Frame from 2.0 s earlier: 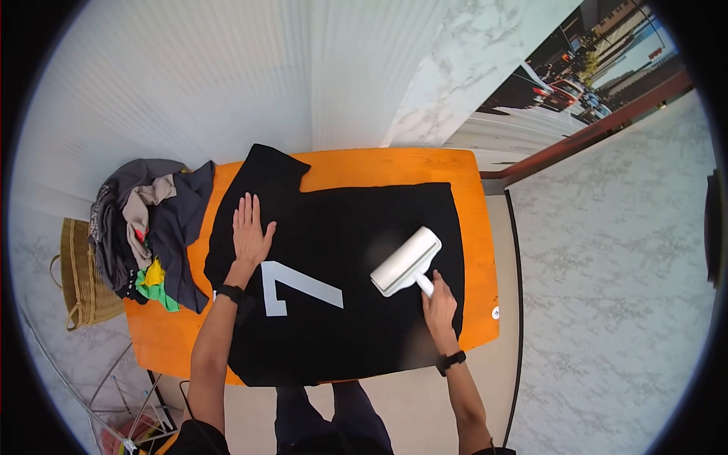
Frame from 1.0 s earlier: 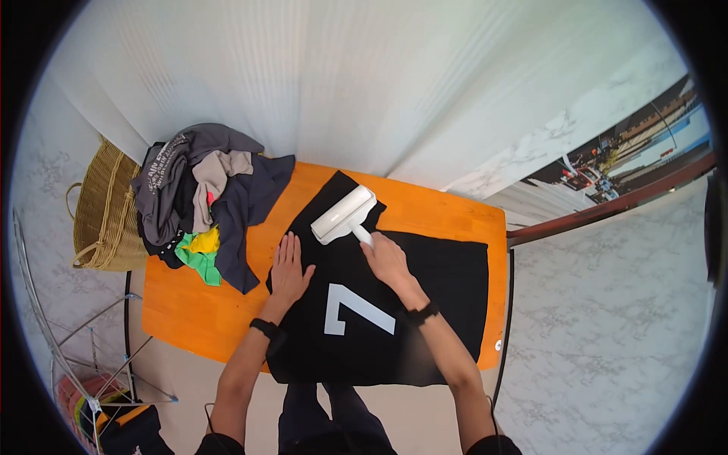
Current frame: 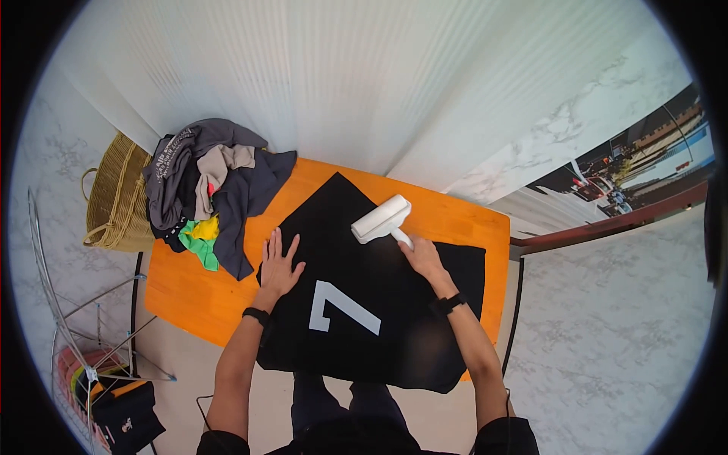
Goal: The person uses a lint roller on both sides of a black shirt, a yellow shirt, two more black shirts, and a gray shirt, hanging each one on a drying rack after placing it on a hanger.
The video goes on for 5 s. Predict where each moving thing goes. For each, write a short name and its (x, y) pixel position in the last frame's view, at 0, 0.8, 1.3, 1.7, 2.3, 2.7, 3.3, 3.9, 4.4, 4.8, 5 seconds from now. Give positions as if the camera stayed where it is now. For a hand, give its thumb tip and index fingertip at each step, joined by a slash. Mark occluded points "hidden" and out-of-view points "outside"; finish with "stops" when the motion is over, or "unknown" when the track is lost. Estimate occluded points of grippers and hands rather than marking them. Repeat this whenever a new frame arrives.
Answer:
white lint roller: (382, 220) (351, 235) (382, 257) (455, 262) (408, 269) (276, 250) (356, 280) (484, 313) (455, 286) (443, 284) (375, 290)
left hand: (302, 264)/(296, 234) (305, 242)/(293, 213) (317, 238)/(314, 212) (319, 233)/(312, 207) (308, 276)/(285, 251) (260, 304)/(241, 284) (268, 304)/(252, 280) (322, 268)/(314, 242) (330, 240)/(324, 216) (324, 243)/(314, 217) (295, 286)/(276, 261)
right hand: (401, 243)/(408, 244) (375, 258)/(382, 259) (408, 271)/(417, 271) (478, 275)/(482, 275) (439, 280)/(444, 279) (304, 253)/(317, 251) (387, 288)/(396, 285) (504, 323)/(509, 323) (479, 299)/(484, 301) (468, 297)/(473, 298) (405, 298)/(413, 295)

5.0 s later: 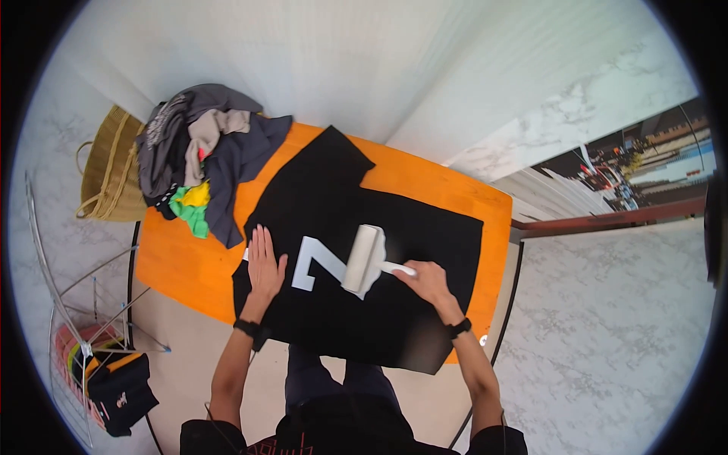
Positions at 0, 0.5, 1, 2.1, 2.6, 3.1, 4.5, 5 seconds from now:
white lint roller: (366, 262) (238, 237) (328, 269) (475, 244) (457, 201) (432, 248) (409, 281) (483, 308)
left hand: (284, 255)/(265, 228) (248, 296)/(223, 277) (248, 297)/(223, 278) (323, 237)/(319, 210) unknown
right hand: (397, 272)/(406, 269) (265, 243)/(279, 241) (359, 281)/(371, 278) (477, 276)/(483, 280) (462, 229)/(475, 223) (453, 272)/(464, 274) (435, 292)/(448, 290) (498, 323)/(505, 323)

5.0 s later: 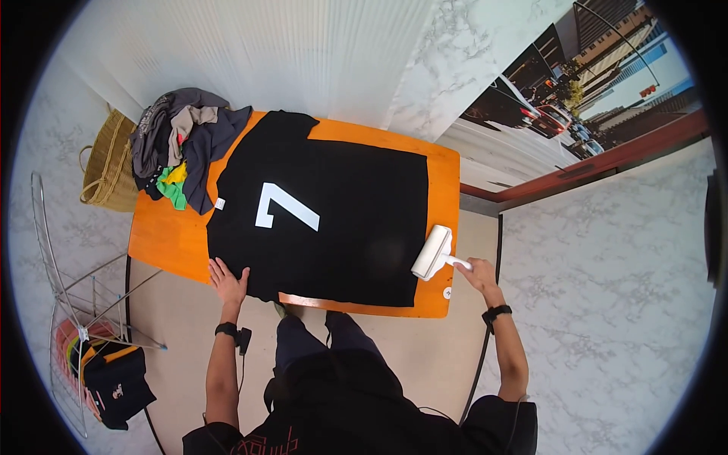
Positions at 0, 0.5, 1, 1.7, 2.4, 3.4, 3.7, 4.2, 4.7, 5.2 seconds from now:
white lint roller: (435, 254) (293, 247) (208, 228) (378, 284) (417, 284) (359, 253) (269, 227) (234, 185) (236, 148) (224, 264)
right hand: (453, 266)/(463, 269) (318, 255)/(334, 254) (226, 233)/(246, 234) (400, 296)/(416, 297) (436, 305)/(445, 310) (363, 294)/(376, 286) (282, 263)/(292, 255) (231, 217)/(243, 205) (233, 178)/(245, 165) (221, 301)/(233, 288)

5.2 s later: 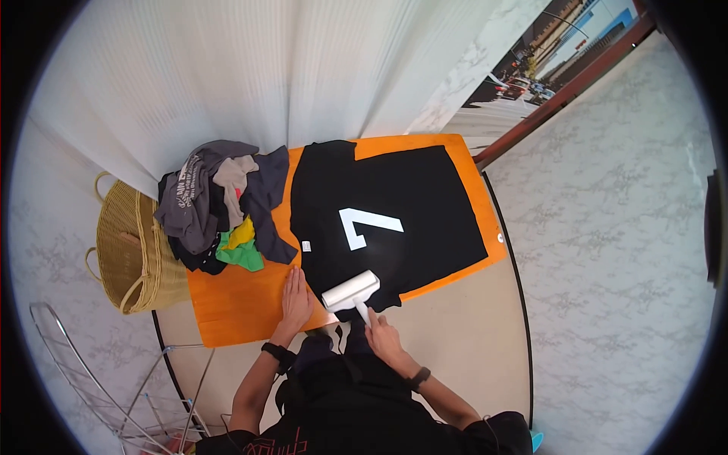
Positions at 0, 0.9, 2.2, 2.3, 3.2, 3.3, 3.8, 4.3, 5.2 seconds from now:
white lint roller: (351, 292) (335, 176) (387, 261) (382, 243) (380, 190) (390, 209) (423, 296) (416, 198) (442, 252)
left hand: (308, 292)/(299, 270) (331, 307)/(330, 291) (352, 316)/(350, 292) (354, 319)/(353, 296) (356, 319)/(355, 299) (356, 320)/(354, 299) (360, 323)/(356, 297) (391, 312)/(389, 288) (392, 307)/(388, 290)
right hand: (367, 326)/(372, 307) (344, 204)/(350, 190) (398, 295)/(405, 278) (394, 276)/(399, 259) (390, 218)/(395, 204) (401, 238)/(406, 224) (431, 325)/(438, 310) (422, 226)/(428, 213) (453, 281)/(457, 266)

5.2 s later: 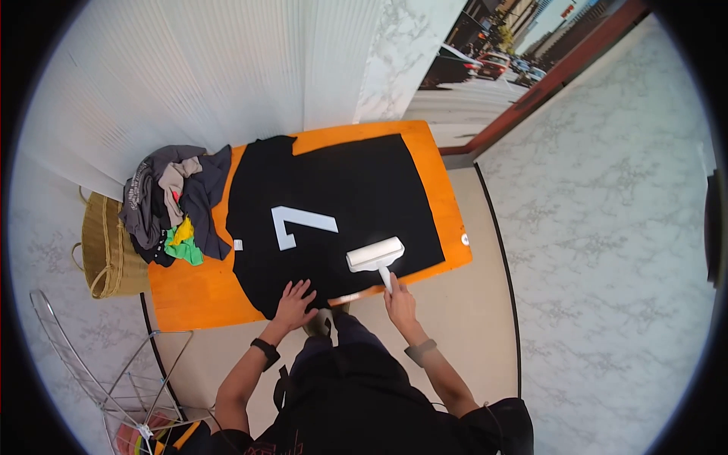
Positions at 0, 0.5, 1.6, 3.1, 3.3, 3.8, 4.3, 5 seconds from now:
white lint roller: (375, 256) (393, 262) (390, 185) (409, 145) (424, 196) (461, 212) (431, 153) (450, 206)
left hand: (316, 311)/(315, 293) (341, 310)/(341, 283) (348, 308)/(350, 287) unknown
right hand: (386, 289)/(393, 272) (398, 298)/(407, 281) (400, 213)/(406, 198) (419, 169)/(424, 158) (436, 226)/(441, 211) (473, 239)/(476, 235) (437, 176)/(441, 174) (451, 232)/(458, 227)

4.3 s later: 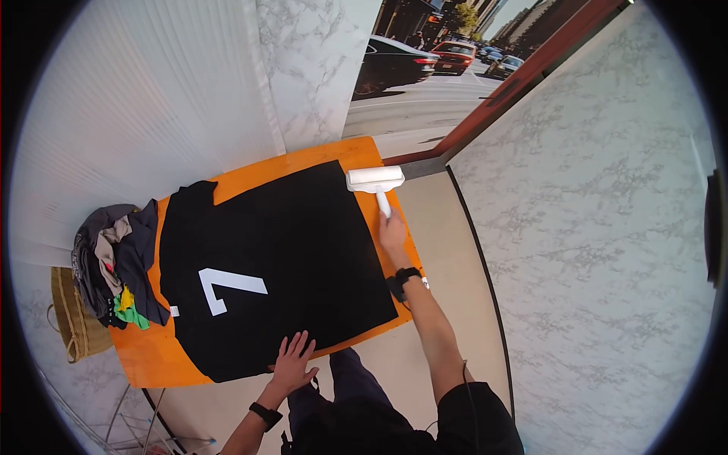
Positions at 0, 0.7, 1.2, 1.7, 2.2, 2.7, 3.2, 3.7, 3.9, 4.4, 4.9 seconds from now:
white lint roller: (375, 181) (403, 245) (399, 246) (399, 246) (399, 246) (399, 246) (399, 246) (403, 247) (385, 263) (393, 250) (380, 244)
black shirt with number 7: (275, 273) (275, 273) (268, 270) (258, 262) (246, 252) (247, 250) (245, 260) (245, 260) (245, 260) (245, 260) (253, 248)
right hand: (383, 211)/(390, 207) (406, 278)/(414, 270) (287, 207)/(295, 181) unknown

